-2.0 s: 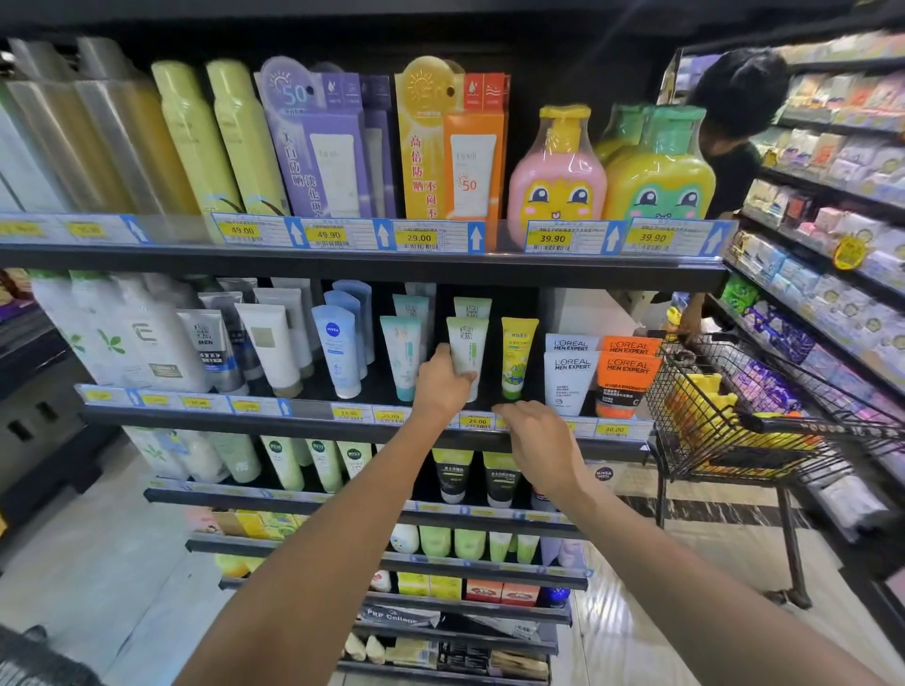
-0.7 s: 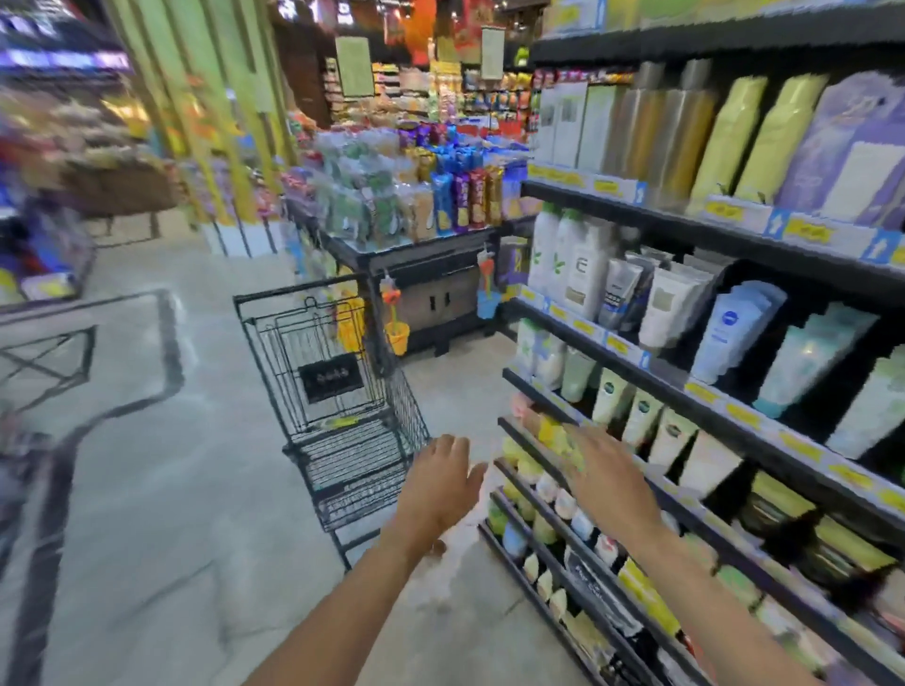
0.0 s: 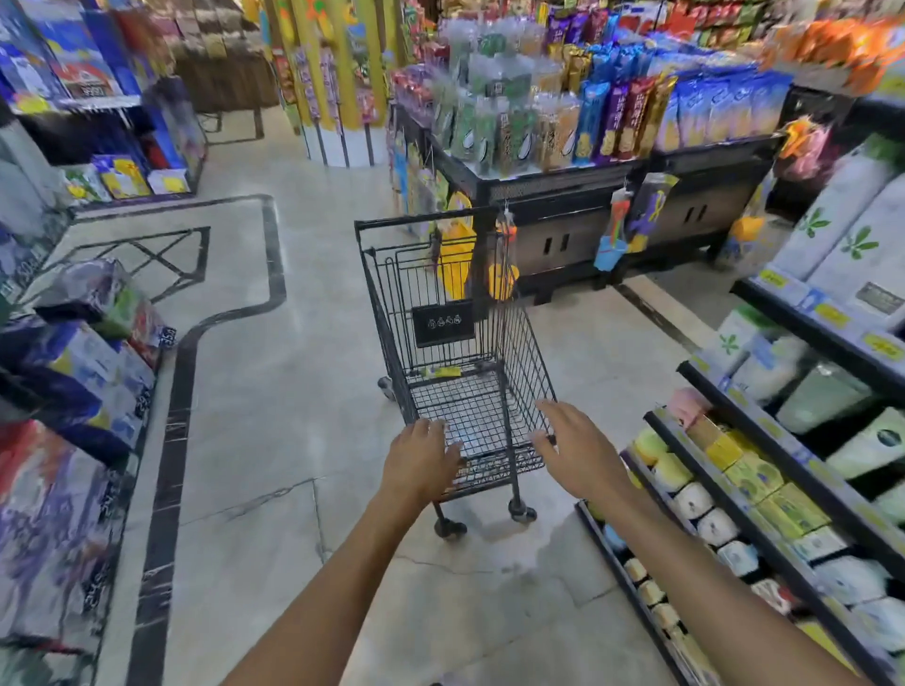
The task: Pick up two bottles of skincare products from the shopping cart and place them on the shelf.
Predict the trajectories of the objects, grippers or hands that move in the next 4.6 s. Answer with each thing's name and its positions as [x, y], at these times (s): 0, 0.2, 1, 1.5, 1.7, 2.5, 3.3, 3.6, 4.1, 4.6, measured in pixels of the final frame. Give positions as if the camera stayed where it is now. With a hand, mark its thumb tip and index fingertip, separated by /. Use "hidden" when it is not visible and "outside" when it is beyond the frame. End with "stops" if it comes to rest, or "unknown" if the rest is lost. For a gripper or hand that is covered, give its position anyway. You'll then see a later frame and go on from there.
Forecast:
yellow tube with green cap: [444, 372] [444, 372] [444, 372] [444, 372] [448, 370] [446, 384] [485, 294] [502, 306] [565, 370] [661, 476]
light blue tube with teal cap: hidden hidden [425, 467] [425, 467] [425, 467] [463, 425] [501, 329] [530, 345] [600, 454] [748, 665]
left hand: [459, 439]/[442, 425] [435, 410]/[421, 399] [438, 350]/[431, 347] [434, 365]/[436, 359] [435, 371]/[437, 367] [444, 379]/[439, 377] [466, 292]/[481, 290] [481, 306]/[498, 305] [538, 376]/[561, 371] [630, 494]/[660, 476]
right hand: [532, 429]/[538, 402] [495, 410]/[504, 388] [446, 410]/[456, 409] [426, 453]/[434, 451] [425, 457]/[434, 451] [456, 412]/[465, 404] [486, 314]/[492, 299] [512, 337]/[507, 311] [575, 420]/[622, 440] [781, 647]/[799, 658]

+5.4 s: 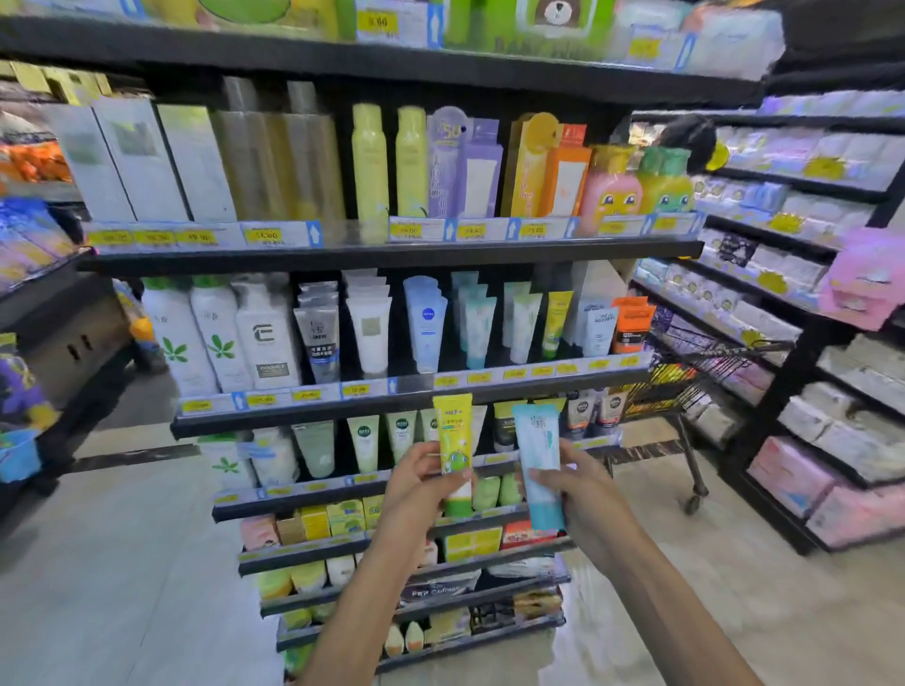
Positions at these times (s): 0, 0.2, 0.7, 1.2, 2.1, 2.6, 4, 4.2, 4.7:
yellow tube with green cap: [455, 451] [461, 418] [509, 376] [567, 311] [565, 327] stops
light blue tube with teal cap: [542, 464] [542, 428] [579, 375] [625, 358] [635, 356] [606, 341] [482, 337] stops
left hand: [481, 473]/[452, 448] [487, 437]/[458, 422] [529, 390]/[509, 378] [580, 329]/[569, 316] [577, 349]/[560, 334] [536, 350]/[512, 339] [438, 387]/[421, 386] stops
right hand: [528, 473]/[533, 442] [531, 431]/[533, 408] [569, 383]/[568, 364] [617, 368]/[612, 350] [629, 363]/[621, 345] [601, 350]/[592, 332] [473, 357]/[483, 339] [473, 355]/[484, 337] [473, 348]/[483, 334]

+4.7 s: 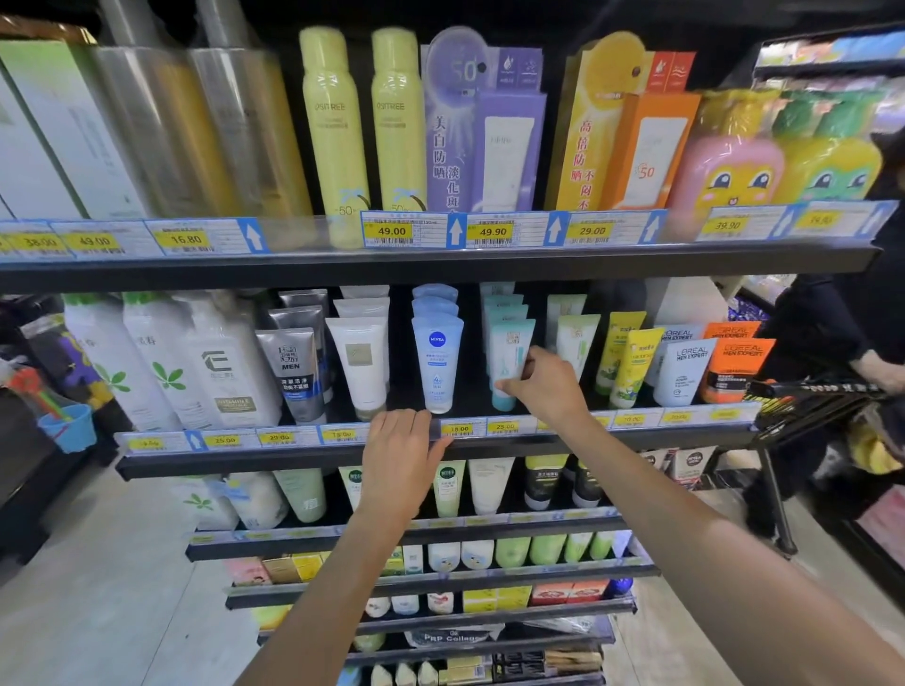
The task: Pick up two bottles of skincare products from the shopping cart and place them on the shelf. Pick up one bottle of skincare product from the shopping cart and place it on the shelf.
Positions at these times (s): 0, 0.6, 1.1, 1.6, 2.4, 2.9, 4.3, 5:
left hand: [446, 437]/[426, 433] [447, 438]/[426, 431] [438, 440]/[419, 418] [258, 653]/[220, 630] outside outside outside outside
right hand: [499, 383]/[514, 364] [497, 385]/[512, 366] [518, 398]/[536, 373] [353, 568]/[356, 492] outside outside outside outside

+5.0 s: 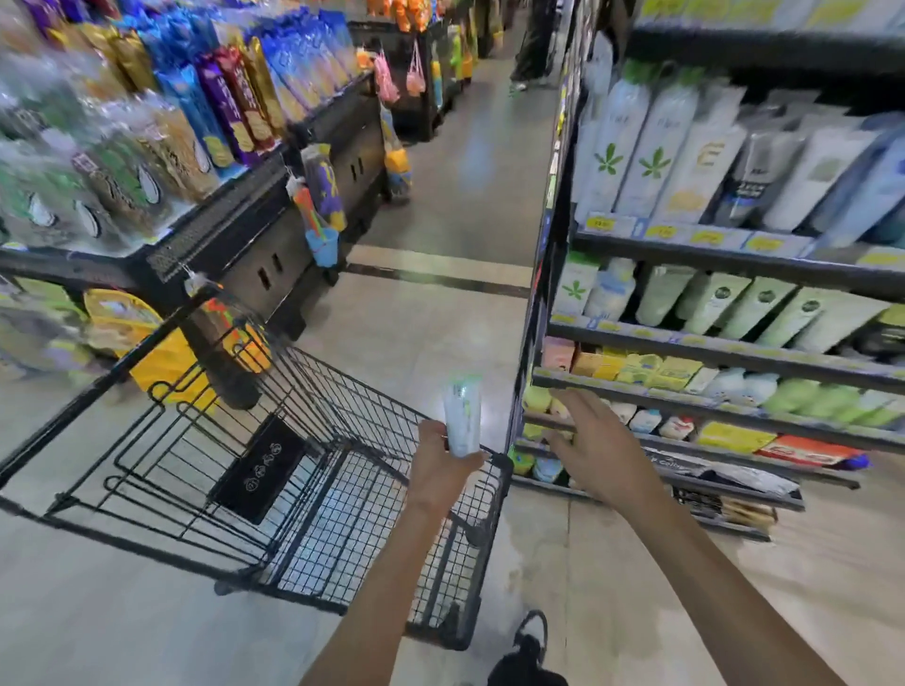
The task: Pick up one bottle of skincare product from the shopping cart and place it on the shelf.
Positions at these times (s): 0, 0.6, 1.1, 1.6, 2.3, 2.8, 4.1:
pale green and white tube: [462, 417] [641, 368] [900, 384] outside outside outside outside
left hand: [487, 459]/[453, 433] [680, 423]/[641, 372] outside outside outside outside outside
right hand: [549, 428]/[555, 392] [744, 426]/[759, 378] outside outside outside outside outside

